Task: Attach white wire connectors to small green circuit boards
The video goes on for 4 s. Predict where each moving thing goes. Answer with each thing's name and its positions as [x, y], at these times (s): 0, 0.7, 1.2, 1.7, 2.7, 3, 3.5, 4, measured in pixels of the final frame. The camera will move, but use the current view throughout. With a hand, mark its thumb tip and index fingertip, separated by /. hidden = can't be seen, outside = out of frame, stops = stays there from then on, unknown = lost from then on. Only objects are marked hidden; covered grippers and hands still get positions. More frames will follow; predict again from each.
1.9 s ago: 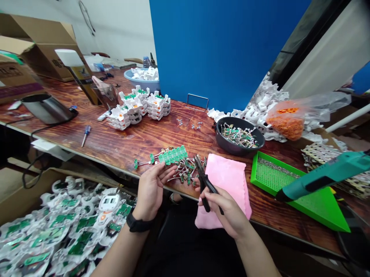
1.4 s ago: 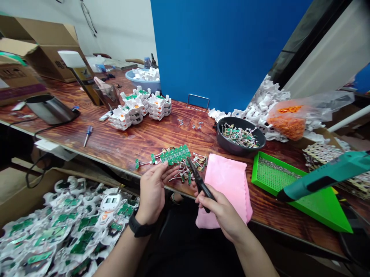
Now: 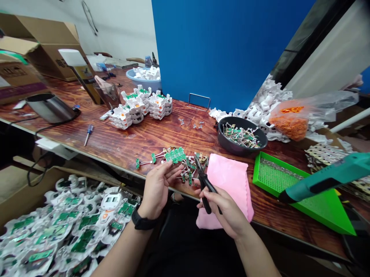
black-handled pliers: [203, 179] [204, 178] [198, 182] [198, 183] [196, 185] [196, 185] [205, 181] [236, 177]
green circuit board strip: [175, 155] [176, 157] [177, 156] [180, 158] [181, 158] [183, 158] hidden hidden
left hand: [174, 163]/[173, 165] [176, 163]/[176, 165] [177, 162]/[177, 164] [180, 163]/[180, 165] [183, 165]/[181, 164] [183, 164]/[182, 163] [182, 160]/[178, 160] [201, 174]/[191, 149]
right hand: [205, 192]/[201, 196] [205, 191]/[202, 195] [198, 198]/[192, 189] [198, 197]/[194, 196] [197, 200]/[193, 197] [197, 197]/[194, 198] [213, 194]/[209, 200] [239, 184]/[240, 189]

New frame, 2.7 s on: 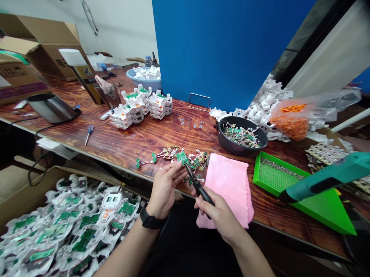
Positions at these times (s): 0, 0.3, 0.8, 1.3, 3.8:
black-handled pliers: [197, 185] [197, 185] [205, 181] [234, 177] outside
left hand: [183, 164]/[182, 163] [184, 163]/[182, 163] [182, 159]/[179, 159] [201, 174]/[191, 149] [205, 152]/[200, 149]
right hand: [197, 199]/[193, 196] [197, 197]/[194, 198] [213, 194]/[209, 200] [239, 183]/[241, 189] [327, 222]/[327, 218]

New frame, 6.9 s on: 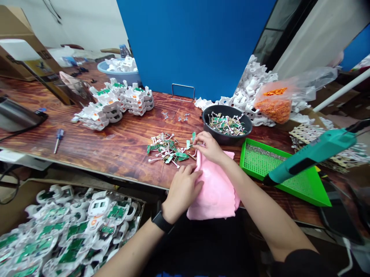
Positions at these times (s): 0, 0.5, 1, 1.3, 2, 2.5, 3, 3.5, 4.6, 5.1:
small wired circuit board: [194, 138] [194, 145] [198, 145] [195, 139] [202, 171] [201, 177] [202, 155] hidden hidden hidden
left hand: [202, 182]/[205, 173] [190, 152]/[190, 150] [195, 147]/[194, 149] [196, 139]/[194, 142] [193, 175]/[197, 167] [193, 180]/[197, 176] [189, 173]/[184, 153] [209, 201]/[210, 186] [186, 166]/[188, 164] [188, 169]/[190, 170]
right hand: [194, 146]/[194, 147] [200, 149]/[198, 145] [206, 150]/[201, 145] [203, 143]/[200, 138] [208, 183]/[206, 169] [211, 179]/[207, 178] [212, 156]/[207, 154] [204, 137]/[201, 133] [193, 156]/[188, 155] [192, 162]/[190, 160]

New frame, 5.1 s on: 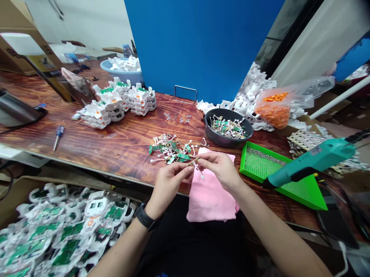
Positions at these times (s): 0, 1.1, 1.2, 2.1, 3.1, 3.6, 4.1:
small wired circuit board: hidden [189, 161] [188, 169] [193, 173] hidden hidden hidden
small wired circuit board: hidden hidden hidden [183, 158] [182, 158] [181, 168] [185, 171]
left hand: [192, 170]/[193, 171] [184, 170]/[184, 155] [184, 171]/[190, 168] [188, 178]/[192, 174] [176, 175]/[176, 166] [177, 173]/[182, 162] [181, 174]/[183, 167]
right hand: [197, 163]/[194, 161] [198, 163]/[195, 159] [196, 173]/[188, 170] [199, 176]/[195, 174] [185, 162]/[183, 156] [187, 171]/[183, 171] [189, 176]/[185, 172]

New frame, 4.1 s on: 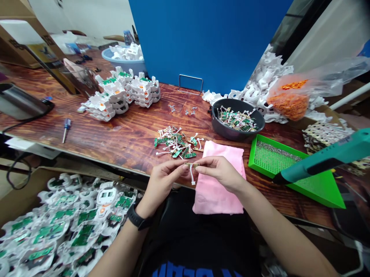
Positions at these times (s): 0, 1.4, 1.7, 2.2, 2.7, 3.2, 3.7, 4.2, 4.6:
small wired circuit board: hidden [192, 149] [190, 159] [190, 161] [192, 161] hidden hidden hidden hidden
small wired circuit board: hidden hidden [193, 140] [193, 140] [193, 140] [193, 140] [193, 140] [192, 161] [194, 161]
left hand: [187, 167]/[189, 161] [186, 165]/[183, 149] [187, 167]/[189, 160] [183, 167]/[186, 159] [185, 168]/[188, 158] [181, 165]/[181, 154] [180, 163]/[179, 154] [187, 168]/[190, 159] [188, 168]/[192, 162]
right hand: [196, 170]/[191, 166] [195, 153]/[193, 155] [197, 164]/[187, 163] [197, 167]/[193, 160] [200, 163]/[195, 161] [228, 126]/[228, 124] [197, 141]/[195, 140] [200, 163]/[197, 155] [200, 162]/[197, 158]

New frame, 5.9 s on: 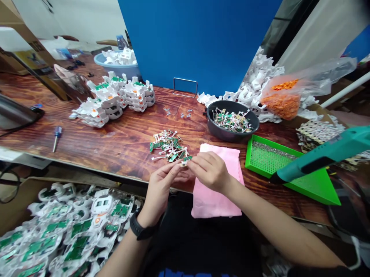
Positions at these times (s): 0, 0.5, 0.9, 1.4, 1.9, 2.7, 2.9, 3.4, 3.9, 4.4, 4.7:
small wired circuit board: [186, 160] [187, 171] [190, 172] [205, 145] hidden hidden hidden hidden hidden hidden hidden
small wired circuit board: [186, 160] [186, 160] [186, 160] [186, 160] [186, 160] [188, 173] [185, 172] [187, 172] hidden hidden hidden
small wired circuit board: hidden hidden hidden hidden hidden hidden hidden [185, 153] [185, 153] [185, 153] [193, 143]
left hand: [180, 167]/[183, 161] [187, 175]/[189, 166] [187, 175]/[190, 178] [187, 174]/[187, 162] [173, 167]/[175, 162] [185, 175]/[185, 170] [185, 177]/[184, 167] [184, 176]/[188, 180] [176, 171]/[179, 166] stops
right hand: [192, 167]/[185, 167] [194, 174]/[192, 175] [193, 177]/[192, 172] [213, 148]/[210, 144] [194, 155]/[194, 153] [192, 168]/[189, 174] [189, 171]/[189, 173] [190, 172]/[192, 172] unknown

